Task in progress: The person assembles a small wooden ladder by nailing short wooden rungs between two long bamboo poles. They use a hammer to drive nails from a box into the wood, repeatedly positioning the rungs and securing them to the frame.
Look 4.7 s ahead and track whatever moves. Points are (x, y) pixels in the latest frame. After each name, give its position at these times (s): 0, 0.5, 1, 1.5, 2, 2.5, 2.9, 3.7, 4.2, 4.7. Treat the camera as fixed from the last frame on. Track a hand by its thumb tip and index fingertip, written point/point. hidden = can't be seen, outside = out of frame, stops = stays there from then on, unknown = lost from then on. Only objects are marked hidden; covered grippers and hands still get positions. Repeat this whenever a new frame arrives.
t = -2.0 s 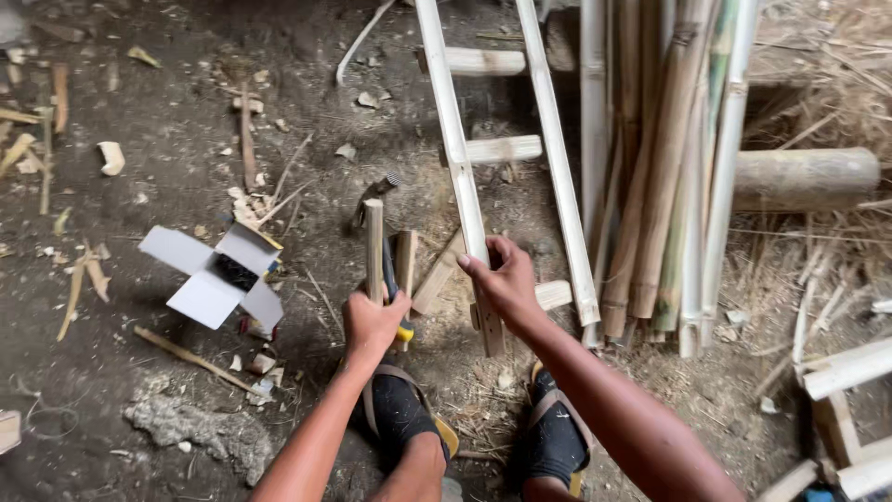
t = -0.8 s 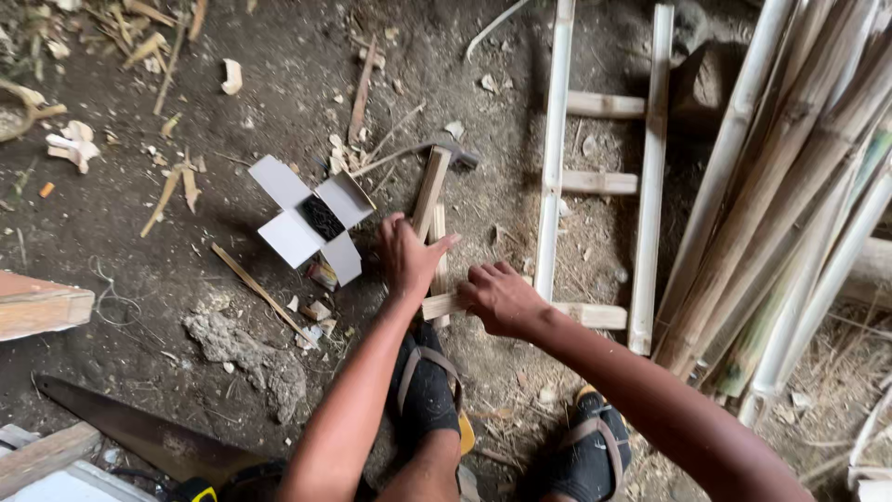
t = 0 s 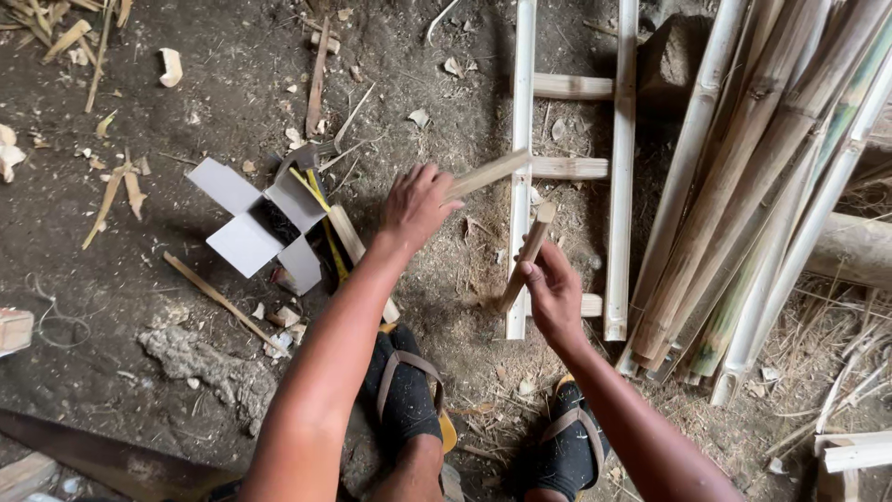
short bamboo rung: (481, 177) (459, 175) (458, 168) (461, 91) (463, 88) (446, 83) stops
short bamboo rung: (527, 257) (528, 257) (476, 265) (478, 248) (480, 218) (480, 218) (447, 250) (445, 287) stops
short bamboo rung: (362, 262) (362, 262) (362, 262) (362, 262) (362, 262) (362, 262) (362, 262) (357, 282) (364, 285) (442, 182)
left hand: (455, 207)/(443, 189) (414, 179)/(423, 170) (425, 179)/(427, 166) (421, 96)/(427, 88) (425, 88)/(430, 81) (446, 189)/(446, 163) (392, 270)/(393, 241) (380, 299)/(357, 260) (373, 318)/(360, 301) (416, 216)/(413, 181)
right hand: (522, 264)/(520, 248) (524, 266)/(522, 248) (469, 274)/(467, 248) (473, 259)/(464, 233) (475, 226)/(463, 204) (469, 223)/(464, 205) (482, 271)/(471, 241) (483, 317)/(485, 281) (454, 304)/(461, 275) (517, 244)/(531, 212)

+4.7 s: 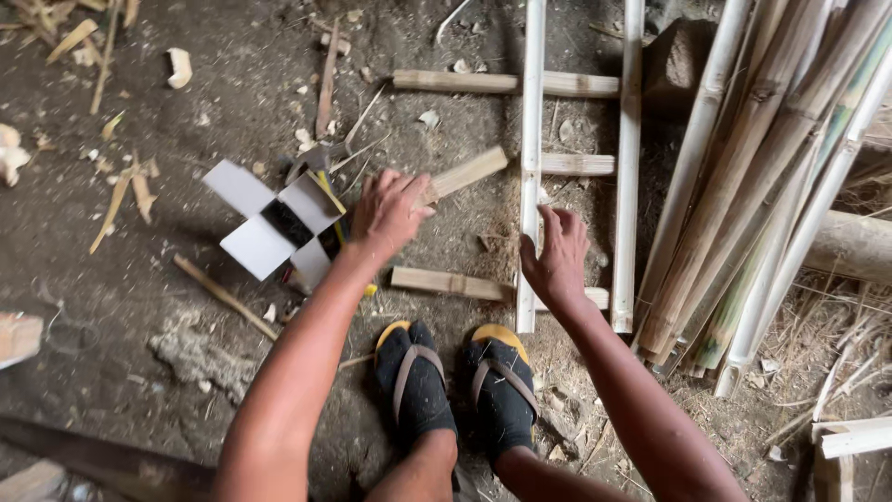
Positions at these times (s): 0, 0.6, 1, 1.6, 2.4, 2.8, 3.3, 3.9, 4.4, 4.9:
short bamboo rung: (454, 179) (452, 165) (455, 158) stops
long split bamboo slat: (689, 151) (689, 151) (689, 151) (689, 151) (689, 151) (689, 151) (684, 163) (608, 168) (526, 188) (566, 163)
left hand: (429, 213)/(425, 178) (401, 178)/(395, 152) (403, 168)/(400, 143) (425, 214)/(419, 193) (426, 303)/(421, 271) (524, 302)/(531, 291) (594, 317)/(600, 303) (562, 269)/(569, 255) (520, 280)/(525, 280) (543, 322)/(518, 272)
right hand: (528, 239)/(542, 208) (495, 185)/(500, 158) (508, 173)/(506, 159) (492, 225)/(496, 207) (514, 303)/(507, 287) (541, 303)/(535, 294) (657, 220)/(671, 232) (633, 198)/(615, 198) (535, 220)/(523, 222) (562, 249)/(564, 257)

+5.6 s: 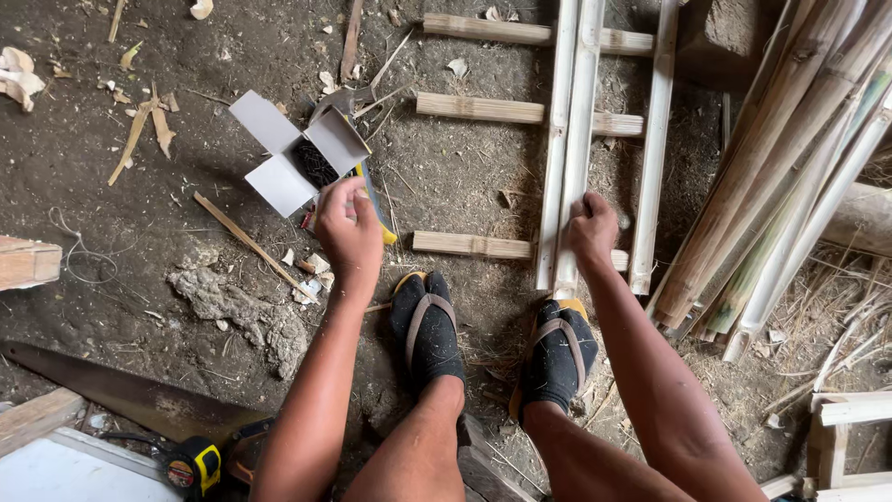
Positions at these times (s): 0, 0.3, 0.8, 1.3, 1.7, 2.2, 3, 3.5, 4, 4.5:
long split bamboo slat: (581, 114) (581, 108) (581, 108) (581, 108) (581, 108) (581, 108) (573, 132) stops
left hand: (359, 196)/(364, 185) (338, 190)/(339, 175) (317, 164)/(321, 171) (315, 177)/(315, 177) (280, 157)/(287, 165) (544, 212)/(541, 203) (571, 223)/(571, 173) stops
right hand: (578, 206)/(573, 214) (577, 180)/(597, 162) (358, 198)/(356, 192) (390, 221)/(383, 221) (403, 229)/(398, 224) (543, 223)/(553, 194) (575, 273)/(571, 274) stops

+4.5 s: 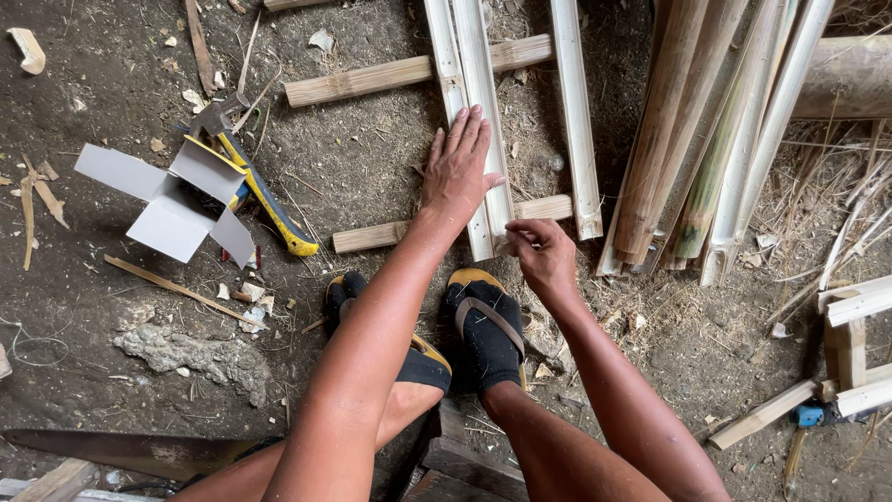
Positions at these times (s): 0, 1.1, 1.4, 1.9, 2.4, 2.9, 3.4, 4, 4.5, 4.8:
long split bamboo slat: (478, 72) (479, 73) (479, 74) (477, 71) (479, 71) (479, 70) (401, 78) (306, 90) (268, 104) (268, 104)
left hand: (503, 181)/(486, 120) (507, 182)/(488, 119) (506, 184)/(488, 122) (505, 183)/(489, 121) (504, 183)/(489, 119) (507, 183)/(486, 120) (418, 188)/(409, 204) (337, 182)/(330, 193) (276, 249)/(276, 241) (244, 265)/(256, 275)
right hand: (515, 232)/(510, 229) (517, 239)/(511, 243) (508, 237)/(506, 239) (511, 240)/(504, 239) (512, 238)/(510, 241) (507, 237)/(510, 240) (448, 272)/(445, 273) (355, 255)/(355, 254) (291, 241)/(289, 235) (262, 221)/(271, 218)

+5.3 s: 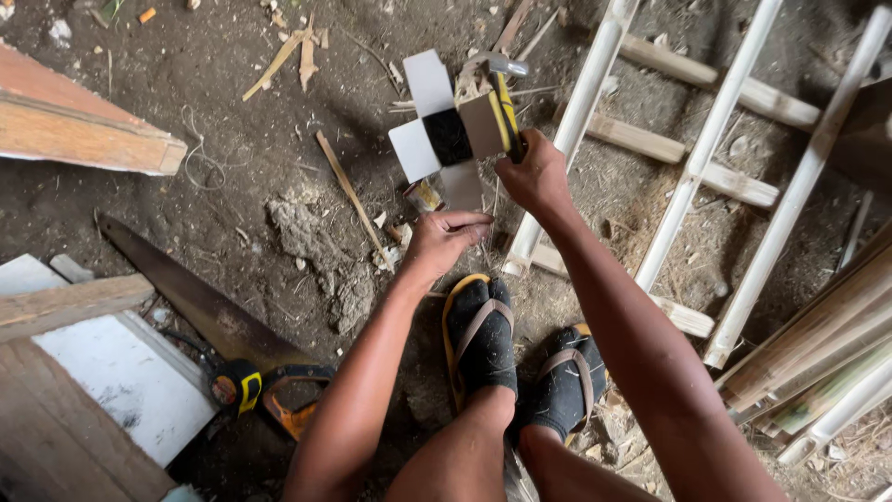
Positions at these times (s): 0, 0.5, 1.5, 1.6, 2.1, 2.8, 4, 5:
claw hammer with yellow and black handle: (507, 119) (580, 262) (559, 294) (574, 284) (548, 230) (548, 231) (571, 282) (558, 285)
long split bamboo slat: (578, 112) (578, 112) (571, 124) (570, 123) (572, 127) (568, 131) (567, 124) (567, 123)
left hand: (486, 227)/(492, 219) (504, 237)/(509, 231) (517, 244)/(515, 250) (524, 251)/(510, 239) (527, 270)/(497, 244) (525, 274)/(499, 250) (525, 268)/(500, 248) (526, 269)/(505, 256)
right hand: (508, 166)/(515, 156) (587, 317)/(579, 303) (572, 331)/(574, 346) (564, 313)/(571, 328) (541, 266)/(553, 268) (541, 262)/(548, 263) (578, 329)/(577, 331) (573, 313)/(576, 328)

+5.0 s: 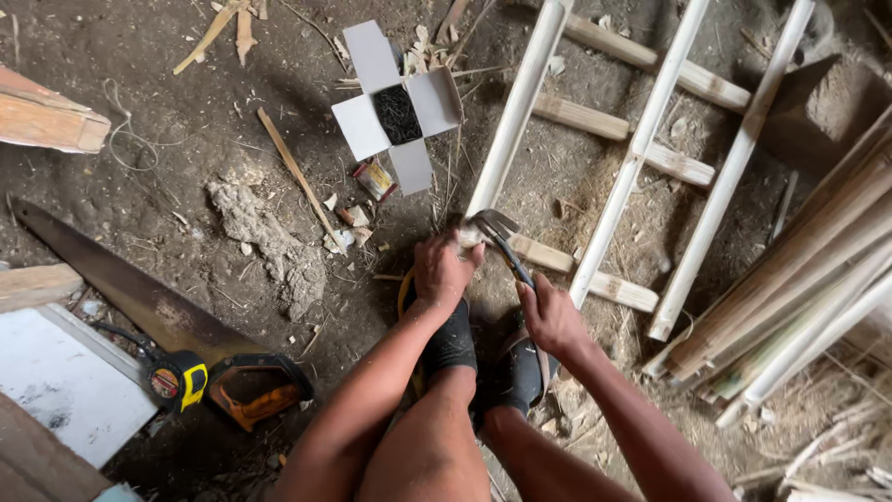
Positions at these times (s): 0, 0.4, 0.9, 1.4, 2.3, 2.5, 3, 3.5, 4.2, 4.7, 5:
claw hammer with yellow and black handle: (511, 261) (517, 266) (512, 234) (524, 230) (521, 155) (597, 128) (586, 95) (594, 93) (578, 115) (573, 125) (573, 147)
left hand: (481, 246)/(461, 234) (477, 247)/(461, 242) (477, 248)/(457, 234) (470, 236)/(447, 217) (456, 98)/(452, 100) (516, 86)/(512, 86) (503, 82)/(500, 86) (507, 78)/(507, 85) (524, 91)/(522, 90) (525, 98)/(518, 91) (533, 119)/(501, 85)
right hand: (525, 287)/(530, 302) (524, 285)/(535, 300) (534, 265)/(535, 259) (523, 257)/(539, 259) (515, 204)/(524, 218) (570, 186)/(573, 194) (584, 136)/(590, 126) (586, 133)/(598, 119) (582, 149)/(574, 171) (579, 160)/(574, 182) (576, 179)/(574, 197)

